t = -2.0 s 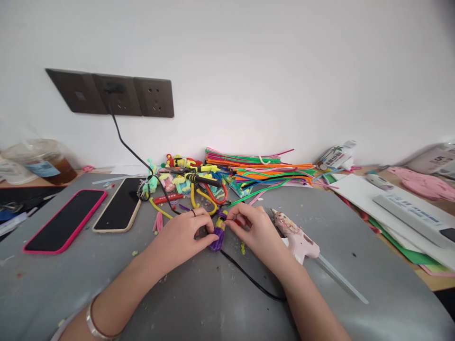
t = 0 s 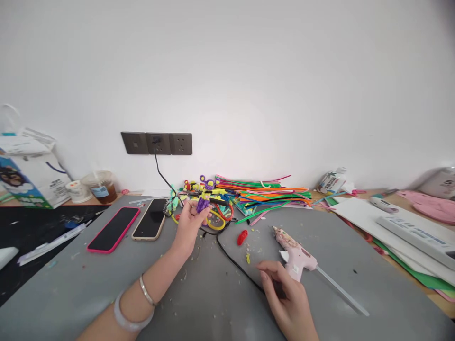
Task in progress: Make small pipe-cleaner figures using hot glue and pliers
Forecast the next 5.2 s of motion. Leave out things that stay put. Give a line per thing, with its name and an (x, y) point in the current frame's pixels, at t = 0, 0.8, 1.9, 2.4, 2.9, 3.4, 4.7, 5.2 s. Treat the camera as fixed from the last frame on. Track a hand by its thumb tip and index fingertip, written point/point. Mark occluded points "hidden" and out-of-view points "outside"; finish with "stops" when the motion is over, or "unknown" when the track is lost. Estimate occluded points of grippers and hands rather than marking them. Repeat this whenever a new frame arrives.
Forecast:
purple and yellow pipe-cleaner figure: (205, 196) (194, 193) (216, 211) (204, 201) (188, 194) (225, 223) (228, 232) (230, 235)
left hand: (211, 207)/(200, 208) (198, 199)/(197, 203) (218, 224)/(217, 219) (207, 212)/(205, 209) (197, 204)/(191, 203) (222, 233)/(222, 226) (221, 242)/(216, 237) (221, 243)/(217, 238)
right hand: (261, 273)/(256, 274) (259, 274)/(254, 273) (258, 272)/(253, 276) (256, 272)/(251, 276) (256, 269)/(252, 276) (251, 256)/(248, 264) (245, 203)/(241, 208) (246, 200)/(244, 205)

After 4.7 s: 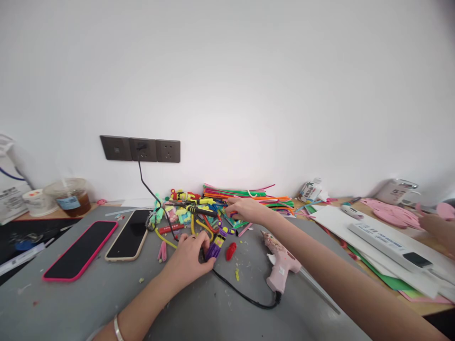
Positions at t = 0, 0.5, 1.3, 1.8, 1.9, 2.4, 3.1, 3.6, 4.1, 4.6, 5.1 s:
bunch of purple pipe cleaners: hidden hidden hidden (238, 206) (238, 206) (245, 202) (210, 150) (205, 250) (208, 269) stops
left hand: (210, 258)/(205, 252) (209, 259)/(205, 253) (213, 255)/(207, 249) (233, 216)/(232, 210) (238, 211)/(238, 205) (241, 198)/(237, 201) (160, 167)/(149, 172) (154, 250)/(139, 258) unknown
right hand: (234, 214)/(230, 219) (235, 210)/(232, 216) (239, 196)/(239, 201) (241, 211)/(242, 214) (241, 210)/(242, 214) (245, 205)/(245, 207) (247, 204)/(245, 208) (240, 206)/(236, 208) (239, 202)/(239, 205) (239, 201)/(238, 204) (246, 205)/(247, 207)

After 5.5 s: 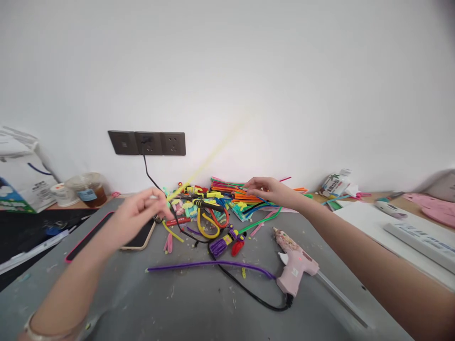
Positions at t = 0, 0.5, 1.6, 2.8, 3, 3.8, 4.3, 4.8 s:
bunch of purple pipe cleaners: (211, 263) (209, 265) (223, 248) (221, 256) (216, 255) (215, 253) (220, 262) (217, 268)
long yellow pipe cleaner: (199, 169) (204, 261) (218, 244) (212, 212) (211, 213) (210, 228) (205, 235) (216, 245)
left hand: (169, 200)/(164, 207) (154, 257)/(150, 266) (199, 243)/(200, 251) (218, 218)/(224, 237) unknown
right hand: (249, 191)/(245, 192) (256, 266)/(256, 267) (228, 260)/(221, 262) (219, 204)/(218, 218) (219, 205)/(220, 218) (216, 224)/(223, 240) (214, 236)/(222, 251) (211, 242)/(220, 250)

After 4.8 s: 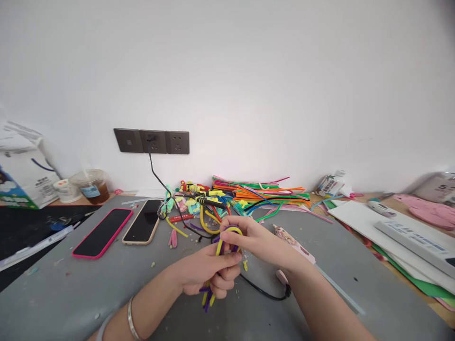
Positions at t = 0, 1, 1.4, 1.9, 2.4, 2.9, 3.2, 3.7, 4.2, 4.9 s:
bunch of purple pipe cleaners: (222, 260) (237, 255) (210, 211) (191, 198) (200, 203) (208, 208) (212, 212) (216, 214) (219, 218) (193, 196)
long yellow pipe cleaner: (222, 239) (244, 251) (214, 207) (195, 196) (203, 202) (211, 208) (212, 208) (218, 212) (221, 216) (197, 194)
black and yellow pliers: (209, 202) (209, 202) (209, 202) (204, 185) (258, 190) (255, 238) (238, 251) (242, 247) (244, 246) (209, 190)
left hand: (247, 255)/(225, 263) (242, 244)/(232, 269) (214, 215)/(207, 233) (196, 202)/(192, 217) unknown
right hand: (218, 235)/(225, 243) (247, 229)/(247, 234) (225, 193)/(222, 200) (210, 187)/(209, 188) (261, 192)/(256, 193) (279, 275)/(257, 255) (252, 286)/(233, 253) (254, 265)/(236, 253) (246, 257)/(245, 262) (205, 203)/(205, 192)

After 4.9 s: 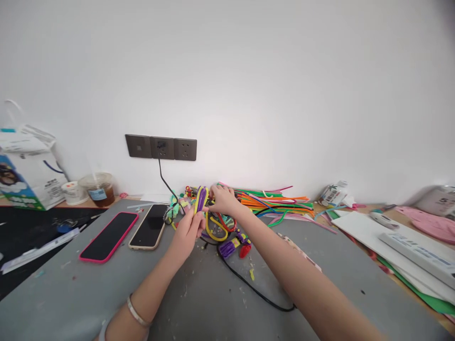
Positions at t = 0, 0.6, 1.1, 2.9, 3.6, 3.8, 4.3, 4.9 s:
bunch of purple pipe cleaners: (201, 202) (212, 220) (220, 226) (224, 223) (230, 218) (232, 222) (223, 228) (230, 204)
long yellow pipe cleaner: (205, 200) (216, 209) (227, 221) (226, 227) (233, 220) (233, 228) (227, 236) (230, 209)
short yellow pipe-cleaner piece: hidden hidden (210, 210) hidden hidden (213, 185) (220, 207) hidden
left hand: (204, 211)/(207, 215) (215, 219)/(217, 233) (214, 221)/(214, 225) unknown
right hand: (210, 209)/(211, 198) (211, 208)/(213, 215) (227, 205)/(226, 214) (232, 204)/(234, 217) (238, 200)/(239, 213) (235, 202)/(236, 215) (223, 208)/(224, 220) (238, 198)/(238, 205)

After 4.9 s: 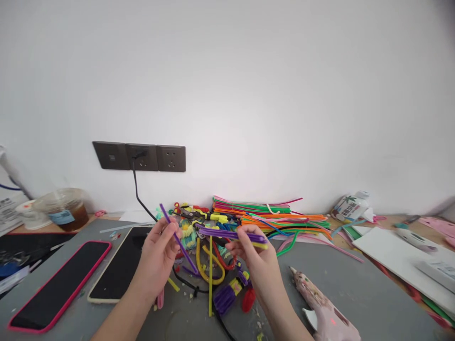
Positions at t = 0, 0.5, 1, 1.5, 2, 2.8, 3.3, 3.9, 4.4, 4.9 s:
bunch of purple pipe cleaners: (227, 235) (211, 259) (212, 259) (217, 262) (221, 264) (202, 261) (201, 263) (208, 264) (217, 266) (217, 263)
long yellow pipe cleaner: (227, 242) (211, 276) (210, 278) (212, 295) (210, 289) (210, 287) (209, 291) (209, 292) stops
short purple pipe-cleaner piece: (178, 239) (196, 242) (213, 242) (230, 233) (239, 234) (240, 237) (236, 241) stops
left hand: (179, 223)/(176, 222) (191, 232)/(184, 233) (197, 236)/(195, 239) (223, 268)/(217, 277) (217, 251)/(214, 261) unknown
right hand: (238, 229)/(238, 235) (215, 251)/(211, 237) (242, 234)/(231, 242) (227, 242)/(224, 249) (234, 238)/(230, 242) (229, 240)/(227, 245) (226, 243)/(226, 248) (232, 240)/(224, 249) (231, 242)/(222, 249) (224, 247)/(219, 248)

